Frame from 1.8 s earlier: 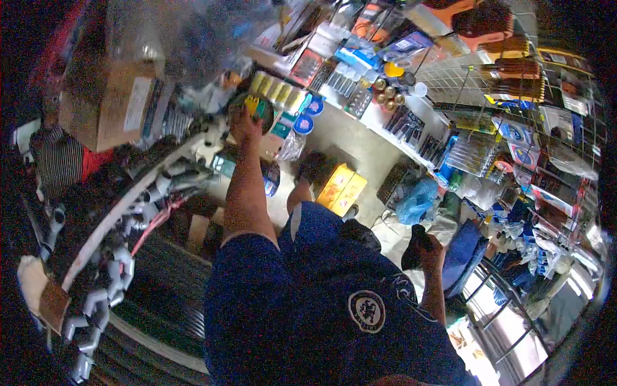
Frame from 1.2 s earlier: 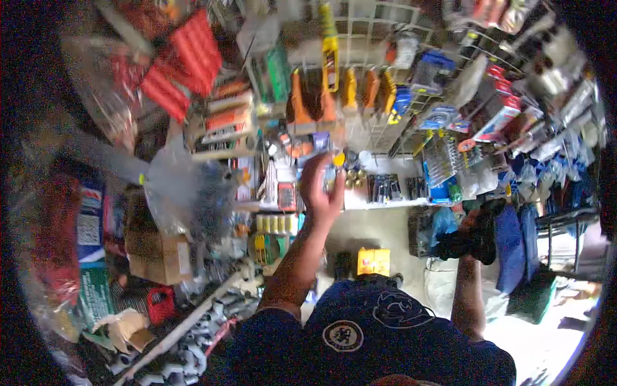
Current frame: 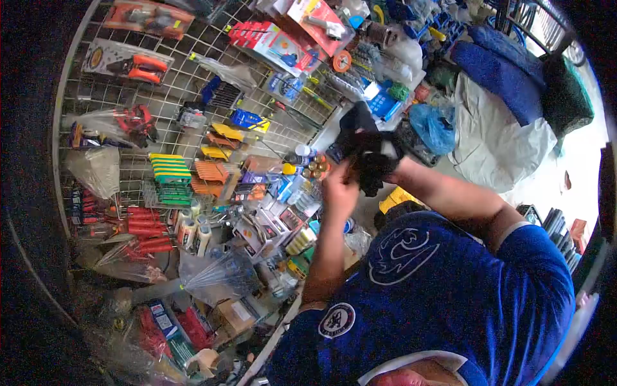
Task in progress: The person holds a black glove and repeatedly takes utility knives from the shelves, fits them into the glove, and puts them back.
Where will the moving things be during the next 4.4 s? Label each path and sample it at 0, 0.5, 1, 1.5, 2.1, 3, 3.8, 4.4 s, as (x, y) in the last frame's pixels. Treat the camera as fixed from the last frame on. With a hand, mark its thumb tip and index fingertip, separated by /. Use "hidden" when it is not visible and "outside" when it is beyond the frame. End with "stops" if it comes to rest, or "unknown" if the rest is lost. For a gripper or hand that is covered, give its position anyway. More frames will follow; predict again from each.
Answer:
black glove: (366, 149) (386, 142) (339, 169) (318, 184) (333, 143) (327, 147) (322, 197) (302, 232)
yellow packaged utility knife: (351, 171) (338, 182) (321, 196) hidden hidden hidden hidden (270, 222)
left hand: (354, 170)/(351, 163) (377, 171)/(379, 164) (326, 204)/(330, 197) (325, 200)/(328, 193) (331, 187)/(335, 191) (317, 198)/(320, 188) (327, 208)/(323, 198) (254, 215)/(262, 206)
right hand: (366, 141)/(351, 138) (380, 129)/(366, 130) (332, 135)/(327, 146) (308, 174)/(304, 163) (334, 109)/(322, 120) (311, 145)/(312, 136) (306, 173)/(305, 166) (294, 231)/(295, 223)

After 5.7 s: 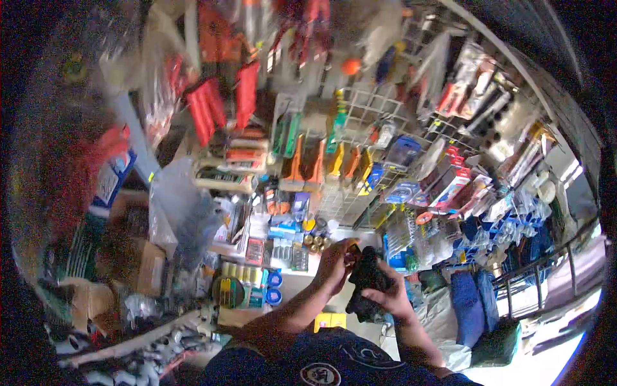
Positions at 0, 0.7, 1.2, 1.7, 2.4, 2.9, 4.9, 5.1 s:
black glove: (367, 283) (319, 295) (349, 310) (362, 310) (365, 313) (367, 317) (440, 287) (435, 310)
yellow packaged utility knife: (352, 253) (279, 272) (225, 287) stops
left hand: (349, 242)/(357, 245) (279, 272)/(278, 271) (233, 294)/(227, 287) (235, 293)/(228, 287) (234, 293)/(227, 287) (234, 294)/(215, 282) (348, 155)/(329, 141) (339, 140)/(327, 134)
right hand: (365, 293)/(373, 264) (316, 293)/(314, 286) (346, 307)/(348, 301) (362, 306)/(365, 298) (364, 308)/(368, 301) (367, 312)/(371, 304) (430, 276)/(436, 267) (427, 300)/(439, 289)

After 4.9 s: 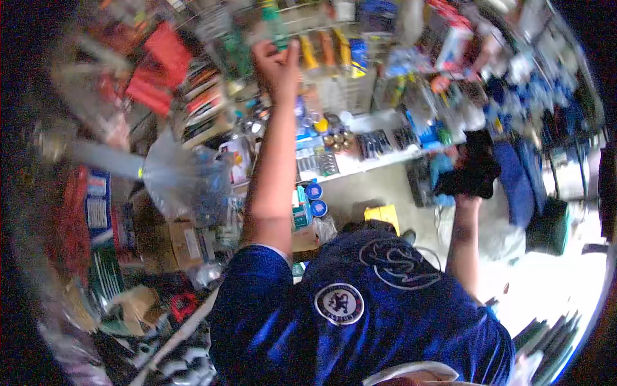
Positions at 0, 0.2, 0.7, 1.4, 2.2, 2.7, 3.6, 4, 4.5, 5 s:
black glove: (470, 170) (472, 198) (488, 222) (357, 58) (340, 56) (513, 192) (543, 184) (555, 181) (560, 189) (558, 187)
green packaged utility knife: hidden hidden (274, 29) (340, 22) (440, 33) (490, 182) hidden hidden hidden hidden
left hand: (297, 45)/(270, 42) (287, 34)/(271, 35) (282, 38)/(264, 47) (489, 126)/(495, 127) (452, 105)/(456, 113) (486, 196)/(485, 197) (548, 201)/(548, 199) (551, 202)/(548, 204) (557, 206)/(553, 211) (554, 203)/(554, 198)
right hand: (455, 157)/(461, 145) (459, 187)/(472, 171) (480, 216)/(491, 201) (393, 64)/(374, 40) (362, 22)/(336, 3) (523, 187)/(512, 170) (554, 185)/(545, 176) (566, 182)/(559, 172) (569, 186)/(564, 176) (565, 189)/(561, 178)

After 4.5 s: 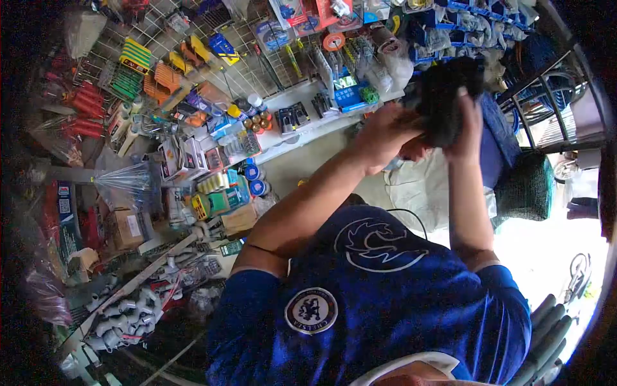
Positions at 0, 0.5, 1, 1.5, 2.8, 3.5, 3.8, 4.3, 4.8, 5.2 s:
black glove: (446, 98) (428, 92) (412, 97) (428, 84) (183, 133) (188, 160) (250, 160) (282, 162) (285, 166) (283, 167)
green packaged utility knife: hidden hidden (443, 65) (395, 121) (169, 115) (172, 181) (188, 208) (193, 204) stops
left hand: (428, 123)/(430, 135) (418, 120)/(418, 111) (406, 119)/(405, 113) (400, 130)/(402, 126) (168, 122)/(174, 117) (176, 181)/(175, 181) (193, 209)/(190, 210) (195, 205)/(192, 207) (203, 204)/(190, 205) (205, 206)/(193, 206)
right hand: (463, 88)/(452, 78) (445, 91)/(433, 78) (418, 98)/(427, 74) (459, 70)/(434, 55) (179, 135)/(182, 113) (188, 159)/(186, 152) (247, 159)/(250, 150) (281, 157)/(282, 148) (284, 162)/(285, 153) (281, 163)/(284, 154)

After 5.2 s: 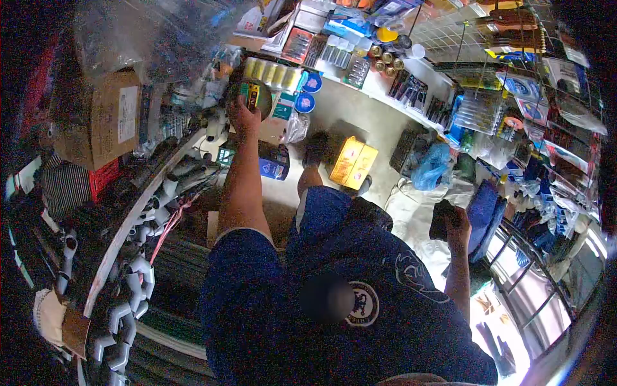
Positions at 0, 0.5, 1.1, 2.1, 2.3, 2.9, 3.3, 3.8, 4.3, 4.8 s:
black glove: (443, 220) (443, 220) (441, 225) (527, 229) (529, 248) (524, 269) (522, 287) (529, 257) (547, 270) (562, 269)
yellow packaged utility knife: hidden hidden hidden hidden hidden hidden hidden (598, 204) (531, 251) (551, 260)
left hand: (256, 108)/(238, 95) (258, 106)/(241, 94) (257, 108)/(234, 97) (499, 140)/(500, 126) (589, 170)/(591, 159) unknown
right hand: (446, 218)/(452, 209) (447, 219)/(452, 211) (445, 222)/(450, 215) (528, 241)/(536, 225) (531, 257)/(540, 242) (526, 273)/(533, 262) (526, 288)/(530, 273) (533, 262)/(540, 248) (553, 272)/(554, 261) (565, 276)/(571, 262)

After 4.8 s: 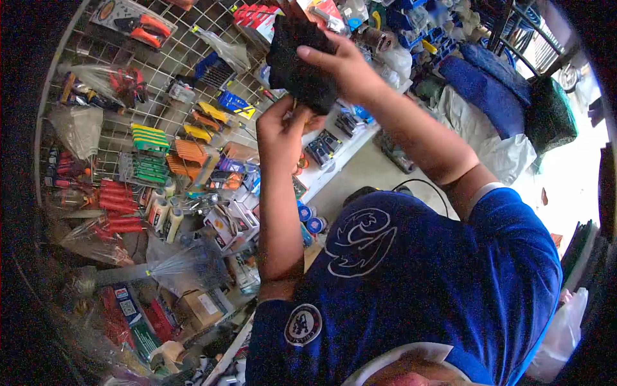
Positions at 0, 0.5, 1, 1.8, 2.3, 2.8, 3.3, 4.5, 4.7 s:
black glove: (301, 64) (314, 48) (337, 42) (344, 33) (343, 42) (326, 62) (373, 31) (354, 89) (313, 95)
yellow packaged utility knife: (294, 104) (299, 86) (317, 79) (330, 73) (330, 75) (343, 67) (358, 59) (323, 66) (272, 87)
left hand: (307, 106)/(309, 101) (312, 91)/(311, 89) (307, 80)/(316, 78) (333, 94)/(337, 83) (328, 91)/(331, 87) (334, 89)/(332, 84) (359, 68)/(362, 73) (299, 70)/(303, 59) (257, 88)/(258, 80)
right hand: (302, 50)/(293, 44) (312, 24)/(306, 27) (348, 12)/(331, 11) (347, 8)/(332, 12) (343, 21)/(332, 17) (327, 47)/(320, 46) (402, 12)/(369, 12) (341, 82)/(342, 75) (308, 89)/(315, 73)

